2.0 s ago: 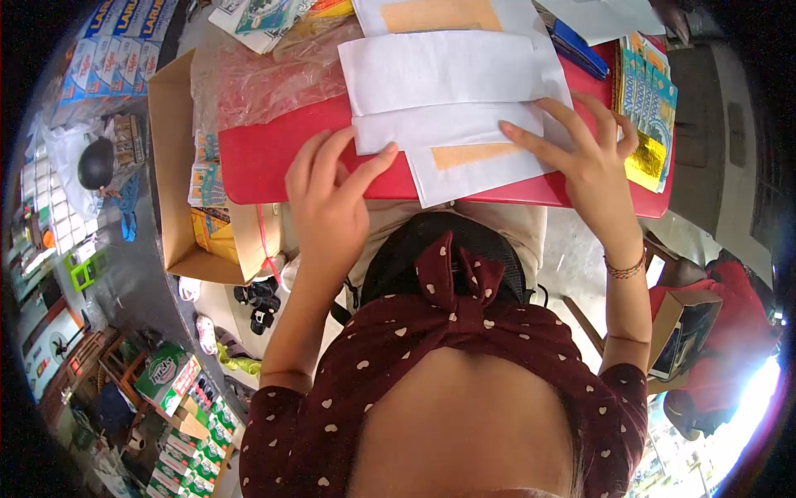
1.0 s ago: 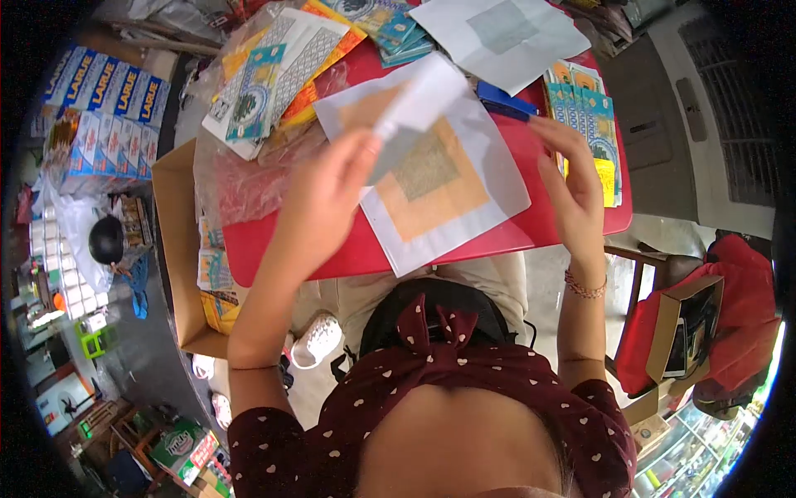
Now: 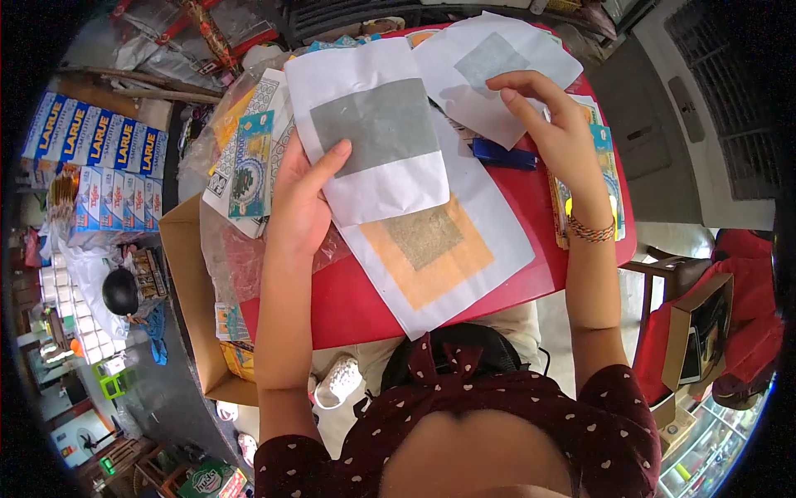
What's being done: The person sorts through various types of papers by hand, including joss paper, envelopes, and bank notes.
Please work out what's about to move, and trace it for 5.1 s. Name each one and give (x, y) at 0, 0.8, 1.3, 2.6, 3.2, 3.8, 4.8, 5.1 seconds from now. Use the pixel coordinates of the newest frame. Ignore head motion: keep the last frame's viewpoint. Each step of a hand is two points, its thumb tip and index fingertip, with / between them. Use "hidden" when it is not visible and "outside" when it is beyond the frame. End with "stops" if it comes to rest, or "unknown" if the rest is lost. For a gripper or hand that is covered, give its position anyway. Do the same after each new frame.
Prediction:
folded white joss paper with silver square: (371, 127) (382, 156) (377, 174) (256, 208) (236, 210) stops
white joss paper with orange and gold square: (423, 237) (423, 237) (423, 237) (404, 237) (445, 155) (384, 156) (378, 151) (383, 161)
left hand: (346, 143)/(333, 108) (370, 185)/(398, 171) (326, 145)/(244, 118) (247, 225)/(196, 205) (263, 115)/(307, 85) (342, 146)/(346, 131) (286, 126)/(294, 110) (269, 130)/(298, 115)
right hand: (509, 94)/(498, 87) (497, 106)/(439, 110) (435, 185)/(411, 141) (484, 220)/(494, 189) (599, 82)/(564, 49) (460, 103)/(448, 102) (492, 90)/(473, 77) (503, 89)/(481, 95)

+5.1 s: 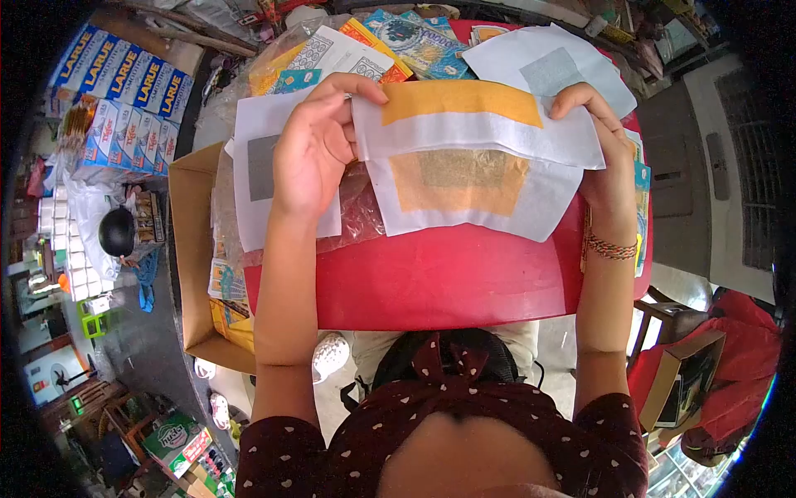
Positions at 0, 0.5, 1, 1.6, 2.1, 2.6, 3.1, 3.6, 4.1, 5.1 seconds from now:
white joss paper with orange and gold square: (465, 152) (454, 149) (463, 146) (457, 152) (465, 183) (468, 173) (462, 141) (474, 227) (551, 166) (459, 161)
left hand: (330, 85)/(367, 77) (383, 119)/(372, 91) (386, 112)/(390, 67) (378, 99)/(374, 72) (426, 132)/(426, 113) (406, 126)/(405, 110) (365, 104)/(372, 87) (472, 201)/(448, 155) (426, 183)/(402, 180) (385, 142)/(386, 85)
right hand: (579, 110)/(558, 110) (550, 117)/(553, 79) (558, 108)/(549, 78) (551, 108)/(547, 80) (501, 133)/(509, 103) (529, 135)/(535, 132) (601, 105)/(562, 85) (539, 184)/(533, 163) (662, 127)/(665, 119) (549, 124)/(545, 94)

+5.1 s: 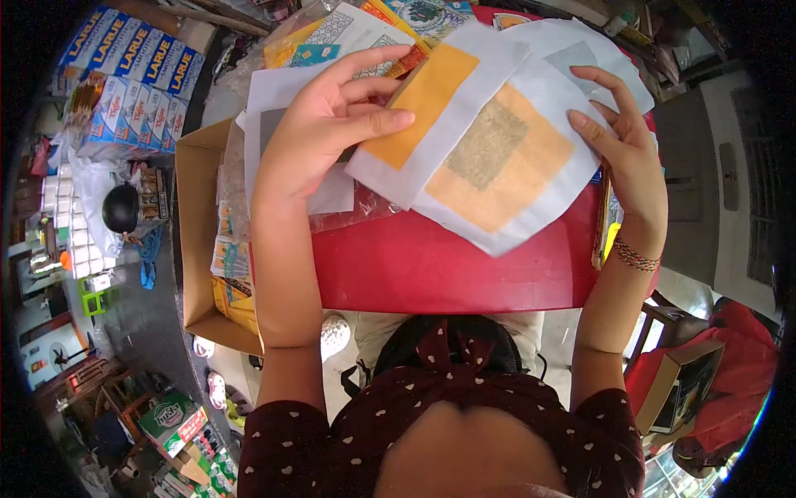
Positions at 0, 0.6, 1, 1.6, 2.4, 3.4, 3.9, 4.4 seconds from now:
white joss paper with orange and gold square: (483, 139) (474, 182) (462, 197) (467, 212) (455, 217) (458, 211) (459, 221) (441, 212)
left hand: (408, 115)/(410, 60) (475, 277)/(490, 213) (446, 267)/(473, 247) (400, 266)/(422, 255) (389, 248)/(364, 215) (425, 297)/(438, 264) (362, 303)/(386, 273) (478, 299)/(487, 230)
right hand: (573, 112)/(569, 82) (548, 276)/(529, 218) (552, 267)/(529, 246) (552, 263)/(540, 248) (536, 239)/(546, 235) (500, 281)/(466, 255) (568, 278)/(537, 249) (556, 219)/(523, 190)

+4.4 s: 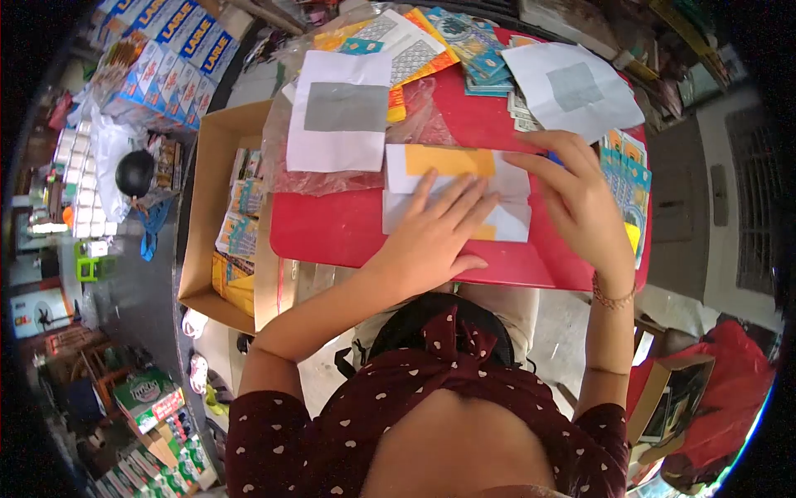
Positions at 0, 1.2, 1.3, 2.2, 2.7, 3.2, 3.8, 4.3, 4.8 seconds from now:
folded white joss paper with silver square: (343, 108) (561, 64) (551, 53) (557, 73) (555, 62) hidden hidden hidden hidden
white joss paper with orange and gold square: (455, 181) (466, 27) (452, 30) (494, 59) (497, 60) (490, 68) (475, 107) (420, 239) (436, 199)
left hand: (482, 263)/(493, 198) (385, 3)/outside (386, 9)/(428, 3) (443, 38)/(454, 37) (467, 46)/(452, 21) (474, 57)/(465, 40) (478, 62)/(471, 46) (455, 177)/(451, 162) (455, 154)/(470, 118)
right hand: (551, 182)/(524, 153) (621, 77)/(598, 54) (590, 72)/(588, 62) (535, 95)/(518, 73) (551, 68)/(525, 54) (540, 72)/(527, 57) (562, 72)/(547, 63) (538, 85)/(520, 75) (525, 93)/(506, 91)

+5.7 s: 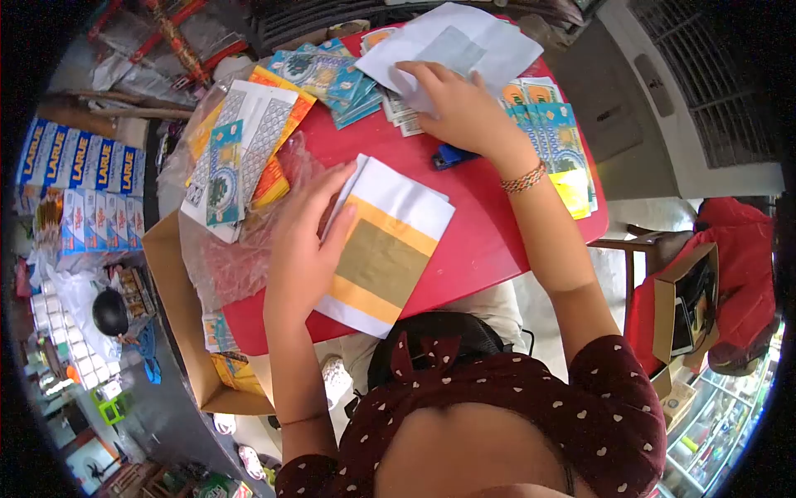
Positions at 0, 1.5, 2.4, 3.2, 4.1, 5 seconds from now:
white joss paper with orange and gold square: (381, 255) (303, 289) stops
folded yellow joss paper with red print: hidden (257, 124) (277, 168) (264, 170) (281, 173) (306, 166)
white paper with black pattern: (251, 143) (209, 160) (206, 180) stops
left hand: (349, 208)/(347, 172) (238, 145)/(217, 130) (233, 147)/(253, 121) (241, 155)/(234, 118) (279, 176)/(272, 125) (260, 140)/(264, 106)
right hand: (429, 113)/(404, 67) (291, 113)/(275, 115) (341, 87)/(312, 59) (314, 115)/(294, 115) (326, 123)/(305, 111) (341, 84)/(336, 73)

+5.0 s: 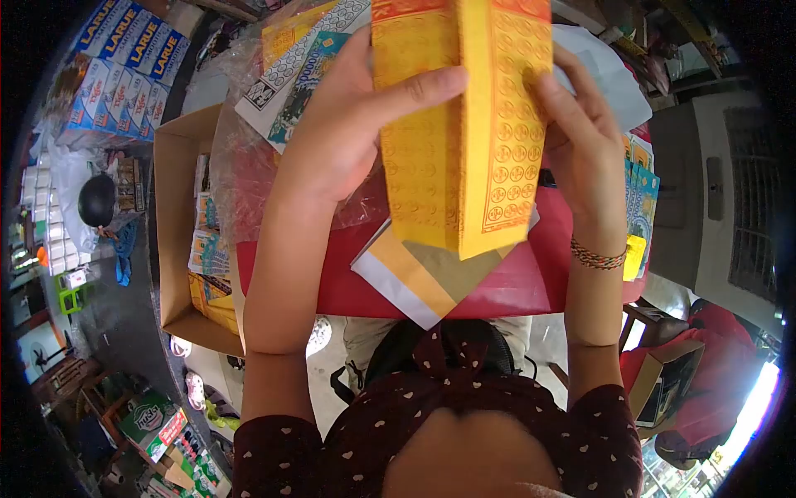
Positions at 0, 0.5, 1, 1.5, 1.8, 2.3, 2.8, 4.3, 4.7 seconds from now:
folded white joss paper with silver square: hidden hidden hidden (541, 66) (453, 23) outside (521, 18) hidden hidden
white joss paper with orange and gold square: (445, 268) (454, 257) (480, 254) (656, 83) (556, 68) (515, 89) (520, 109) (599, 102) (586, 100)
folded yellow joss paper with red print: (463, 124) (325, 78) (332, 66) (312, 37) (385, 10) outside outside (448, 238) (448, 238)
white paper with black pattern: (284, 77) (284, 77) (284, 77) (284, 77) (284, 77) (284, 77) (284, 77) (308, 57) (308, 58)
teal joss banknote: (303, 87) (303, 87) (303, 87) (303, 87) (303, 87) (303, 87) (303, 87) (368, 62) (388, 70)
left hand: (454, 66)/(445, 29) (259, 25)/outside (260, 21)/outside (264, 18)/(221, 12) (398, 42)/(399, 14) (452, 58)/(423, 26) (471, 78)/(438, 44) (374, 98)/(340, 25) (383, 101)/(360, 8)
right hand: (556, 68)/(526, 45) (447, 229)/(427, 178) (493, 212)/(495, 189) (659, 95)/(638, 45) (601, 73)/(588, 36) (546, 85)/(548, 55) (557, 86)/(553, 43) (650, 90)/(664, 82) (630, 83)/(635, 63)

